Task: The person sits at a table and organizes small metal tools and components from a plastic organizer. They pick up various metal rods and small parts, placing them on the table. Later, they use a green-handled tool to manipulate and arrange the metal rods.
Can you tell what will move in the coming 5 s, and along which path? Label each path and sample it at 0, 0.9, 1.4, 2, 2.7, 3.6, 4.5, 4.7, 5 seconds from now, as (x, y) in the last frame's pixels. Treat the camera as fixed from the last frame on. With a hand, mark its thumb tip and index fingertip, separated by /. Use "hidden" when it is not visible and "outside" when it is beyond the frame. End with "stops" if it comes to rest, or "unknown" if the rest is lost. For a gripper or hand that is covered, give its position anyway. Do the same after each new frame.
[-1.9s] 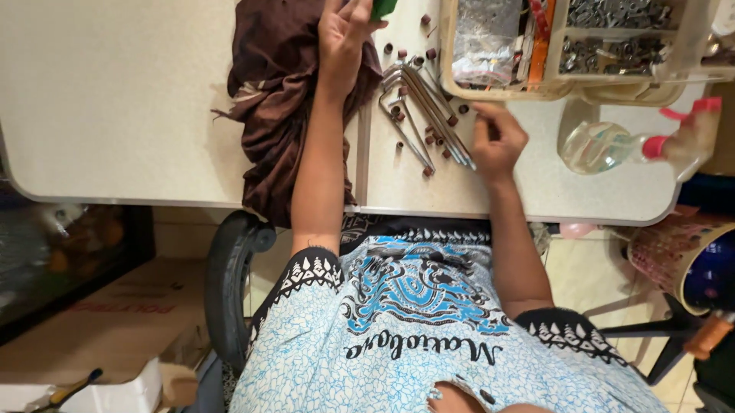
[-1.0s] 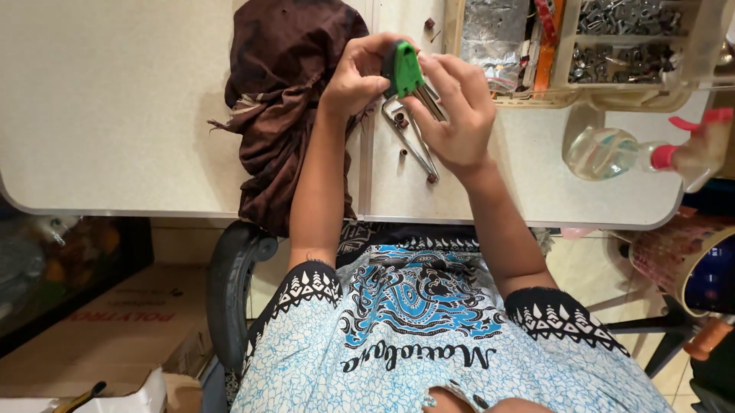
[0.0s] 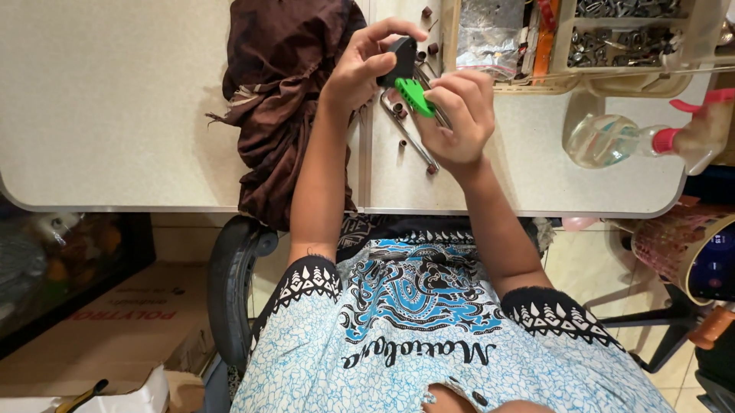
green and black hex key holder: (405, 78) (416, 53) (417, 59) (400, 56) (345, 31) (340, 35) (341, 41) stops
left hand: (394, 61)/(421, 34) (392, 55)/(394, 31) (408, 69)/(413, 15) (401, 61)/(422, 25) (333, 15)/(351, 18) (339, 28)/(345, 26) (342, 38)/(352, 34) stops
right hand: (419, 96)/(432, 94) (437, 87)/(438, 77) (437, 80)/(439, 68) (424, 74)/(419, 67) (478, 119)/(481, 114) (469, 108)/(471, 106) (448, 111)/(449, 101) stops

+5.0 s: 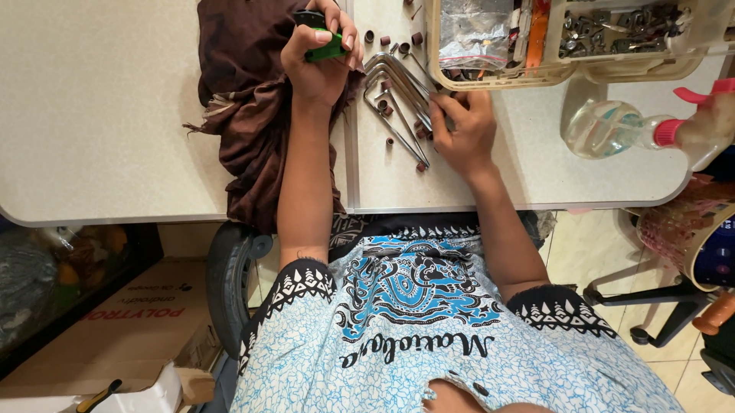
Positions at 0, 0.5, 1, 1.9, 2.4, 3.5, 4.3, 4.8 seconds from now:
green and black hex key holder: (319, 38) (319, 37) (320, 37) (326, 36) (325, 34) (329, 36) (372, 54) (369, 50)
small thin hex key: (423, 70) (423, 70) (425, 75) (429, 73) (428, 73) (434, 86) (410, 87) (402, 71)
left hand: (319, 34)/(330, 30) (319, 34)/(330, 30) (321, 34)/(332, 31) (322, 26)/(331, 33) (325, 26)/(336, 25) (330, 30)/(336, 27) (402, 77)/(399, 54) (399, 75)/(399, 44)
right hand: (433, 106)/(433, 96) (450, 100)/(451, 94) (444, 104)/(445, 101) (444, 102)/(448, 101) (446, 103)/(452, 101) (447, 112)/(459, 109) (407, 117)/(412, 114) (406, 104)/(401, 94)

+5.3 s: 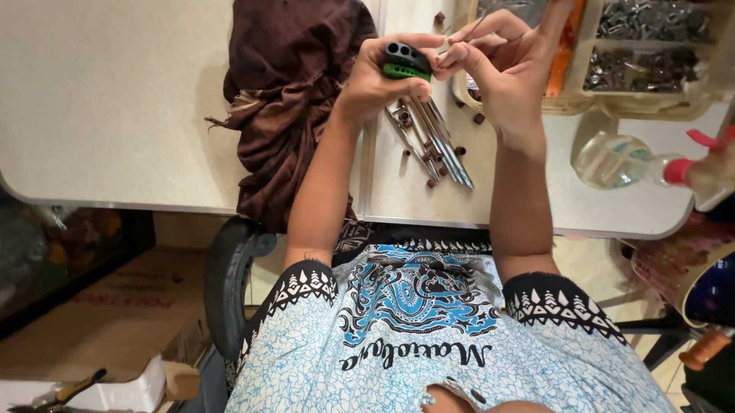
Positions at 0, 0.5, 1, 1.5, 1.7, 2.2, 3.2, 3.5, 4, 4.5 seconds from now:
small thin hex key: (463, 36) (463, 40) (456, 46) (438, 53) (433, 53) (420, 57) (417, 82) (412, 84) stops
left hand: (427, 92)/(439, 42) (430, 90)/(439, 32) (433, 91)/(445, 38) (437, 88)/(445, 43) (429, 71)/(449, 42) (414, 54)/(438, 23) (415, 60)/(425, 51) (412, 61)/(428, 50) (365, 25)/(423, 47) (365, 27)/(419, 49)
right hand: (462, 43)/outside (453, 54)/(489, 12) (454, 50)/(485, 18) (433, 61)/(449, 25) (448, 57)/(442, 21) (429, 84)/(446, 6) (420, 96)/(429, 40) (422, 96)/(420, 42) (420, 95)/(418, 62) (422, 89)/(420, 64)

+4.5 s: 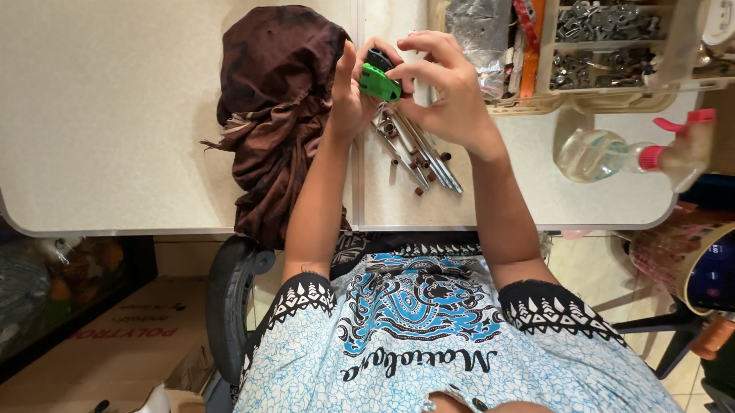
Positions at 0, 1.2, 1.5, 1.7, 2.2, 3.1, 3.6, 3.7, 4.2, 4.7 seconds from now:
green and black hex key holder: (380, 77) (372, 72) (374, 74) (373, 71) (352, 62) (355, 70) (364, 76) (368, 77) (380, 82) (382, 85)
small thin hex key: (386, 96) (381, 97) (381, 98) (380, 97) (359, 82) (361, 94) hidden hidden hidden hidden
medium steel hex key: (408, 151) (408, 151) (408, 151) (408, 151) (408, 151) (395, 129) (432, 117) (457, 100) (458, 39) (445, 48)
left hand: (340, 45)/(394, 61) (336, 36)/(385, 53) (342, 38)/(389, 58) (340, 38)/(384, 56) (313, 37)/(360, 46) (325, 44)/(366, 59) (330, 41)/(377, 65) (345, 41)/(382, 67) (371, 50)/(398, 68) (377, 53)/(400, 72)
right hand: (399, 98)/(395, 75) (401, 90)/(396, 77) (405, 86)/(400, 79) (408, 79)/(405, 73) (451, 125)/(447, 120) (410, 145)/(412, 132) (429, 130)/(432, 120) (448, 107)/(448, 98) (471, 33)/(477, 25) (454, 42)/(463, 29)

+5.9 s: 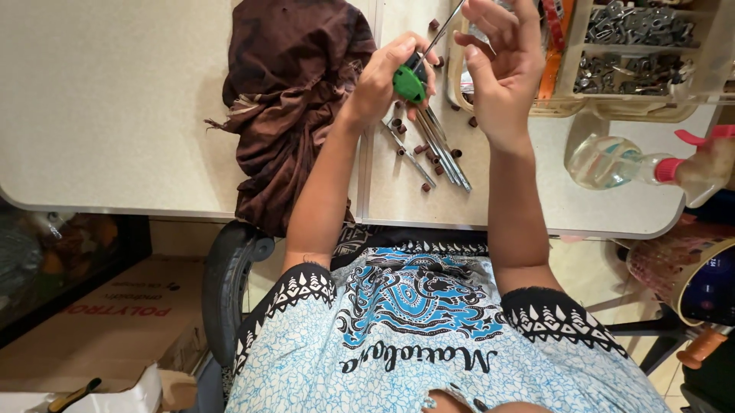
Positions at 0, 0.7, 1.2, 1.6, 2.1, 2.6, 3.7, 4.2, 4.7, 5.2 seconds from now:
green and black hex key holder: (410, 79) (403, 75) (388, 56) (380, 51) (378, 61) (375, 63) (410, 86) (415, 99) (414, 94) (410, 92)
medium steel hex key: (444, 26) (389, 100) (378, 95) (374, 92) (367, 107) (364, 105) (391, 108) (388, 118) stops
long steel hex key: (407, 153) (407, 153) (407, 153) (407, 153) (387, 134) (441, 102) (485, 50) (468, 56) (458, 47) (426, 68)
left hand: (408, 42)/(431, 58) (393, 35)/(417, 54) (394, 42)/(399, 29) (380, 38)/(385, 24) (359, 46)/(386, 36) (354, 43)/(387, 41) (409, 56)/(439, 75) (423, 67)/(438, 92) (421, 58)/(436, 82) (414, 56)/(431, 83)
right hand: (472, 47)/outside (453, 80)/(416, 74) (471, 79)/(455, 63) (407, 137)/(409, 128) (402, 139)/(405, 116) (451, 118)/(441, 95) (524, 41)/(520, 34) (488, 50)/(485, 45) (491, 37)/(509, 10) (480, 43)/(480, 26)

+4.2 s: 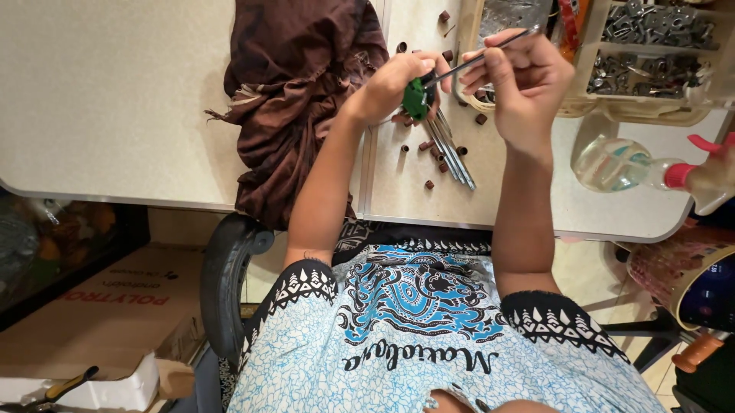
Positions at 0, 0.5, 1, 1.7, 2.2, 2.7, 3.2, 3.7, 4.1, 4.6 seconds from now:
green and black hex key holder: (418, 96) (417, 92) (413, 89) (415, 84) (417, 79) stops
long steel hex key: (478, 56) (467, 49) (432, 69) (426, 74) (423, 73) (419, 74) (419, 82) (427, 90) (429, 88) (420, 94)
left hand: (427, 64)/(443, 90) (426, 54)/(440, 79) (419, 52)/(436, 80) (419, 46)/(438, 75) (416, 40)/(438, 65) (411, 34)/(439, 55) (410, 36)/(438, 62) (414, 39)/(436, 61) (408, 36)/(440, 50) (411, 38)/(440, 36)
right hand: (496, 48)/(493, 43) (500, 35)/(520, 6) (487, 40)/(488, 22) (484, 58)/(480, 22) (456, 75)/(492, 8) (425, 102)/(481, 16) (421, 107)/(481, 16) (426, 107)/(469, 16) (428, 105)/(457, 28) (429, 101)/(448, 53)

